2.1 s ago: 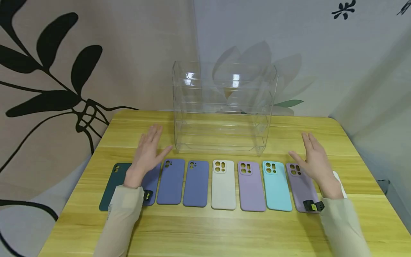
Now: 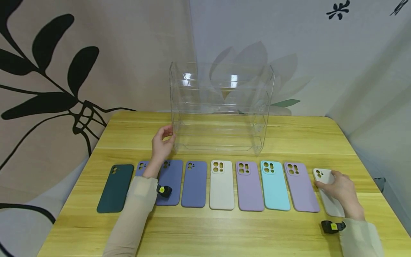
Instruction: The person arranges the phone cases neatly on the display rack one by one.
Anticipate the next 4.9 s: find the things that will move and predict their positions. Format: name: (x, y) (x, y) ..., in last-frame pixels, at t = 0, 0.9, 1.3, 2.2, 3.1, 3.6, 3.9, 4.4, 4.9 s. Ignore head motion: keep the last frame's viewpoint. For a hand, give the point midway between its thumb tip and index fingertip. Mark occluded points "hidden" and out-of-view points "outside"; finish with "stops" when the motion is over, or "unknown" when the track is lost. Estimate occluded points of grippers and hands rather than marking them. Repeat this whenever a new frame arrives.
white phone case: (329, 193) (325, 183) (317, 173) (299, 157) (273, 138) (249, 123) (231, 110) (208, 87) (195, 73)
right hand: (321, 178) (319, 167) (311, 158) (297, 141) (271, 122) (248, 107) (230, 93) (207, 71) (194, 58)

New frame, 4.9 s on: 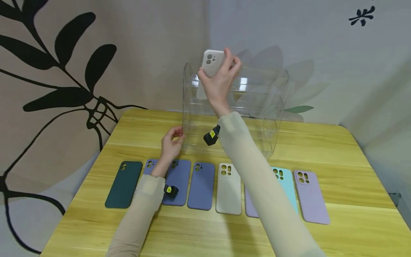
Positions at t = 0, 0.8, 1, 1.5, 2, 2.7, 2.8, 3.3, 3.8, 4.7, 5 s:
white phone case: (210, 75) (205, 84) stops
right hand: (209, 60) (201, 69) (200, 71) (199, 72) (200, 70) (213, 77) (214, 79) (220, 94) (227, 114) (256, 142) (268, 151)

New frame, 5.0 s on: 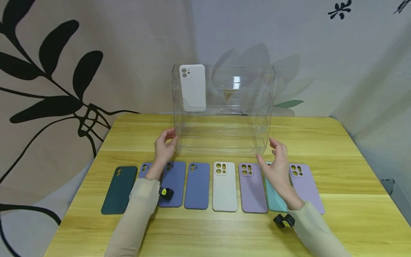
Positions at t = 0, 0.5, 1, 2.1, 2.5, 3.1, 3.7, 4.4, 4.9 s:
lilac phone case: (306, 188) (306, 188) (306, 188) (305, 189) (305, 188) (306, 187) (303, 177) (293, 163) (283, 150)
right hand: (260, 147) (280, 156) (291, 162) (295, 169) (294, 169) (296, 167) (294, 157) (285, 143) (274, 131)

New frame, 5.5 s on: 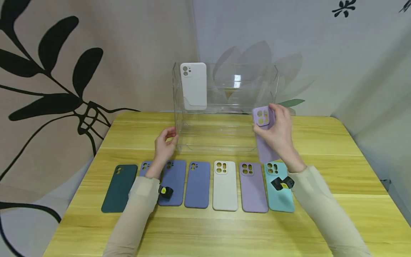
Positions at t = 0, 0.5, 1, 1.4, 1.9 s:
lilac phone case: (266, 134) (250, 117) (239, 96) (234, 78) (228, 77)
right hand: (259, 115) (244, 98) (234, 75) (232, 57) (228, 57)

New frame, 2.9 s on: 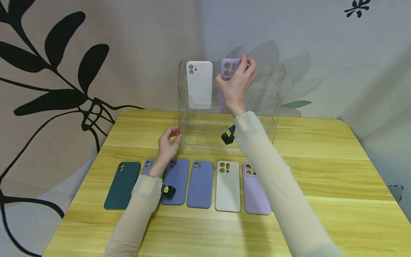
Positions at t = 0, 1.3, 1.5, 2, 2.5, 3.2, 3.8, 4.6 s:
right hand: (227, 65) (229, 74) (230, 80) (233, 96) (239, 113) (253, 136) (263, 150) (275, 166)

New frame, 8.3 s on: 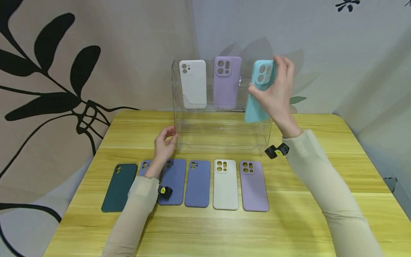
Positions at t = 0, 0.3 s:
turquoise phone case: (261, 91) (260, 69)
right hand: (259, 70) (260, 47)

